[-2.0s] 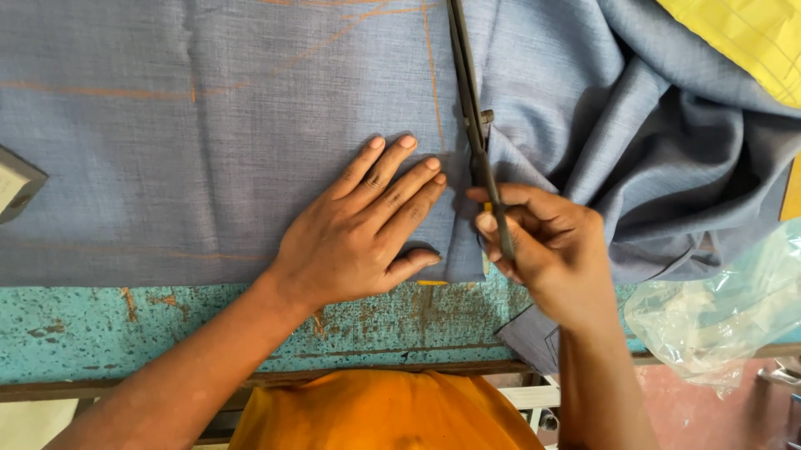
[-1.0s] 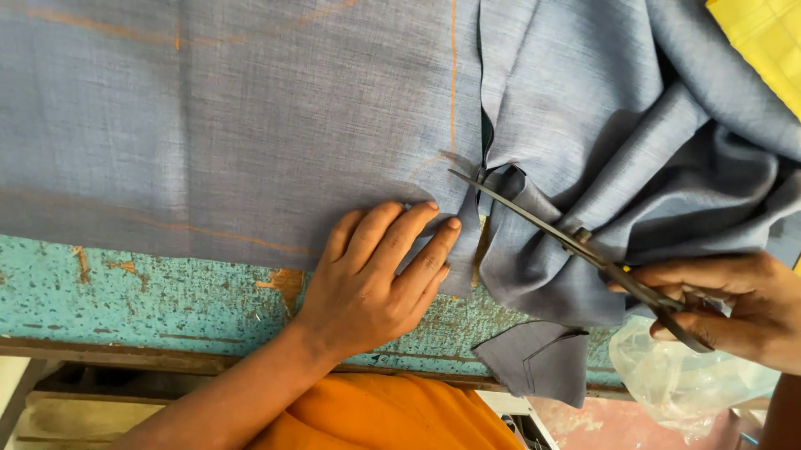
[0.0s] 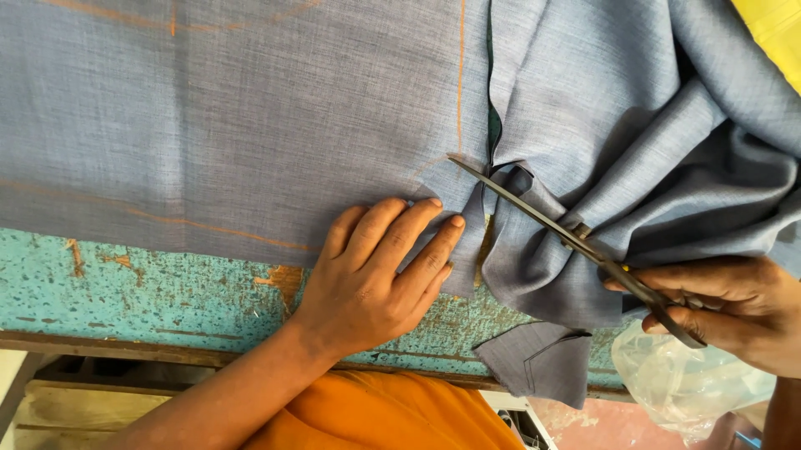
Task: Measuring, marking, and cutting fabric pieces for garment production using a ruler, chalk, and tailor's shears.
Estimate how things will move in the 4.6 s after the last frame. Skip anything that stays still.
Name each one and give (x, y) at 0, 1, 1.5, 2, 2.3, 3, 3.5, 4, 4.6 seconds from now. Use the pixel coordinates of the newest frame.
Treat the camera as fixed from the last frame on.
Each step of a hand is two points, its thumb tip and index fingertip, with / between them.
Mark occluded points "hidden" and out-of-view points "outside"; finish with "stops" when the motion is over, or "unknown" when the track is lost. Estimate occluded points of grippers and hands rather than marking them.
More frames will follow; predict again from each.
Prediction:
large metal tailor's shears: (577, 243) (556, 255) (558, 252) (559, 249) (558, 249) (554, 245) (554, 247) (545, 240) (558, 247)
left hand: (447, 258)/(456, 223) (440, 255)/(465, 228) (438, 257)/(462, 227) (437, 258)/(459, 229) (439, 258)/(459, 229) (441, 259)/(459, 230) (438, 259)/(457, 232) (442, 260)/(459, 230) (433, 255)/(453, 249)
right hand: (670, 318)/(634, 270) (623, 343)/(597, 297) (632, 335)/(604, 293) (634, 329)/(603, 291) (630, 329)/(600, 292) (627, 326)/(593, 290) (621, 327)/(589, 292) (609, 320)/(578, 286) (628, 333)/(596, 294)

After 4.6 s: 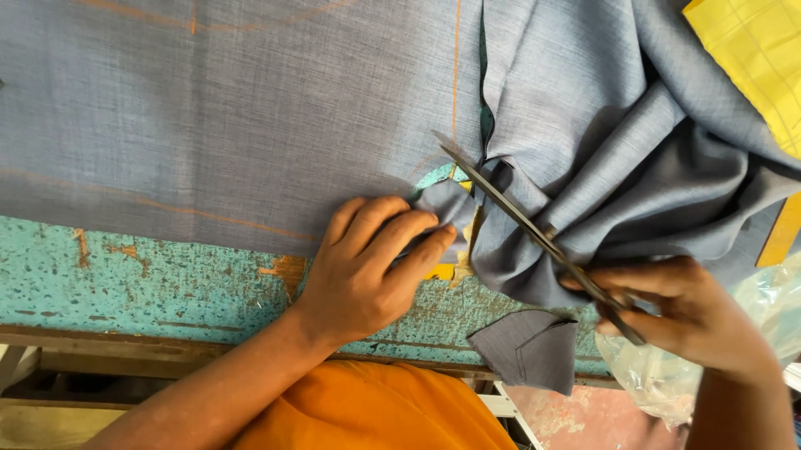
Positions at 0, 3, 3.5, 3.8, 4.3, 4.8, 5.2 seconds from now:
large metal tailor's shears: (543, 240) hidden hidden hidden (638, 51) (617, 20) (610, 18)
small blue-grey fabric offcut: (448, 210) (441, 326) stops
left hand: (432, 240)/(449, 235) (417, 47)/(434, 33) (417, 44)/(435, 32) (416, 50)/(432, 35) (417, 62)/(424, 34) stops

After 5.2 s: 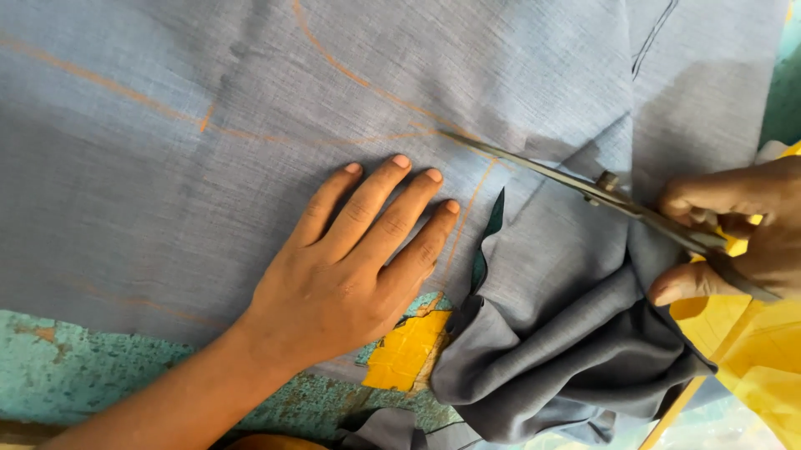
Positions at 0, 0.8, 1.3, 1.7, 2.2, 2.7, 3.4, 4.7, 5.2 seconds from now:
large metal tailor's shears: (603, 195) (680, 199) (648, 216) (634, 212) (610, 198) (614, 198) (600, 203) (617, 212) (604, 193)
left hand: (440, 240)/(449, 208) (482, 160)/(518, 142) (456, 160)/(468, 186) (458, 189)/(472, 176) (460, 183)/(476, 176) stops
right hand: (652, 294)/(706, 241) (726, 307)/(764, 263) (708, 311)/(763, 270) (680, 303)/(727, 267) (654, 286)/(705, 251) (641, 276)/(709, 255) (629, 291)/(695, 264) (632, 293)/(698, 263) (648, 297)/(707, 250)

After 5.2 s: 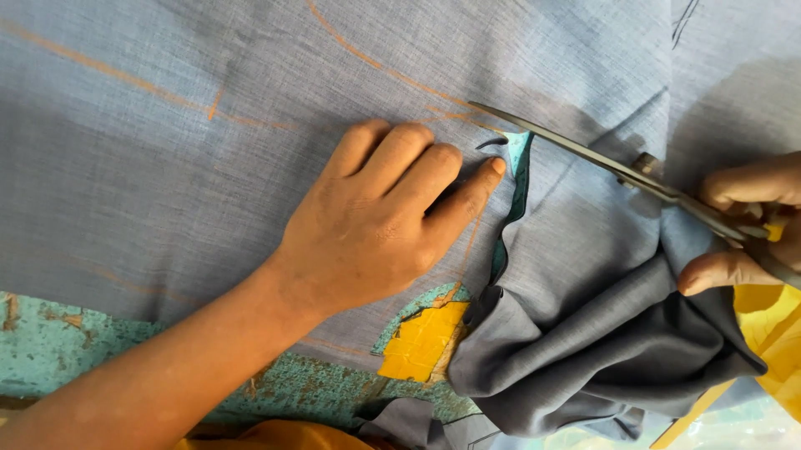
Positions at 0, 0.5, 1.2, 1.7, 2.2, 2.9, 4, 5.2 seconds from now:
large metal tailor's shears: (638, 177) (646, 169) (616, 163) (591, 154) (576, 153) (536, 145) (410, 169) (321, 144)
left hand: (486, 168)/(493, 162) (486, 166)/(481, 166) (484, 166)/(480, 167) (476, 167)/(486, 161) (402, 141)/(406, 93) (330, 80)/outside (310, 49)/outside outside
right hand: (685, 289)/(755, 238) (682, 281)/(755, 228) (652, 270)/(739, 220) (623, 266)/(709, 223) (601, 262)/(691, 224) (558, 263)/(647, 225) (380, 291)/(487, 303) (269, 249)/(365, 316)

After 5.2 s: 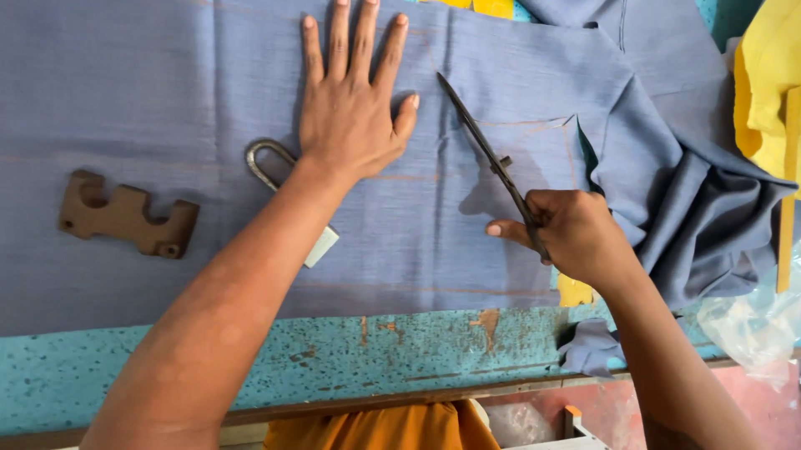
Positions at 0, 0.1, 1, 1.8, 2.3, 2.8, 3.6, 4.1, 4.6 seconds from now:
large metal tailor's shears: (498, 167) (495, 165) (471, 140) (457, 133) (456, 130) (450, 134) (375, 103) (376, 101) (394, 95)
left hand: (416, 97)/(403, 15) (417, 96)/(402, 14) (418, 97)/(398, 12) (417, 95)/(398, 11) (417, 96)/(407, 15) (419, 85)/(413, 11) (386, 82)/(405, 11) stops
right hand: (490, 230)/(558, 233) (485, 230)/(555, 231) (459, 206)/(525, 218) (438, 194)/(501, 215) (434, 190)/(501, 208) (419, 185)/(479, 218) (321, 117)/(340, 181) (322, 102)/(339, 167) (339, 100)/(362, 166)

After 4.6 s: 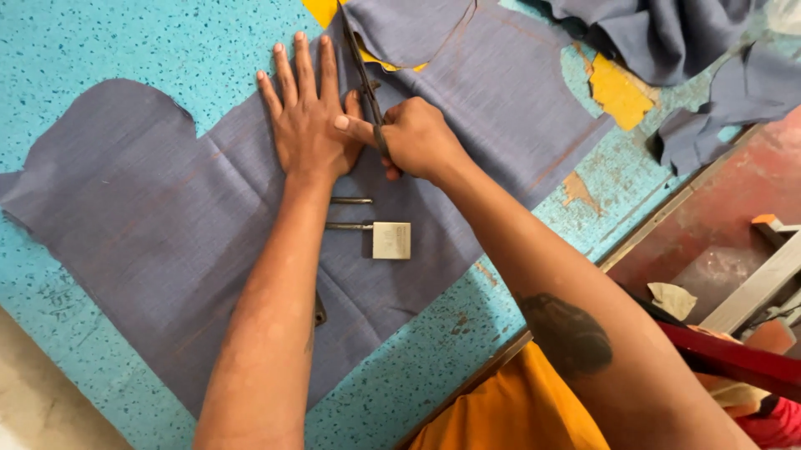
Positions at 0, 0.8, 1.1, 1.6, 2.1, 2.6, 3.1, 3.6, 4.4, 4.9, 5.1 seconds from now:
large metal tailor's shears: (368, 87) outside outside outside outside outside outside (351, 5) (322, 32) (309, 40) (289, 58)
left hand: (352, 93)/(323, 37) (270, 156)/(202, 152) (247, 173)/(167, 200) (253, 169)/(171, 197) (252, 166)/(171, 195) (250, 167)/(171, 194) (252, 169)/(171, 198) (250, 168)/(170, 198) stops
right hand: (339, 125)/(389, 153) outside outside outside outside outside outside outside (383, 29)/outside (370, 40)/outside (356, 57)/outside

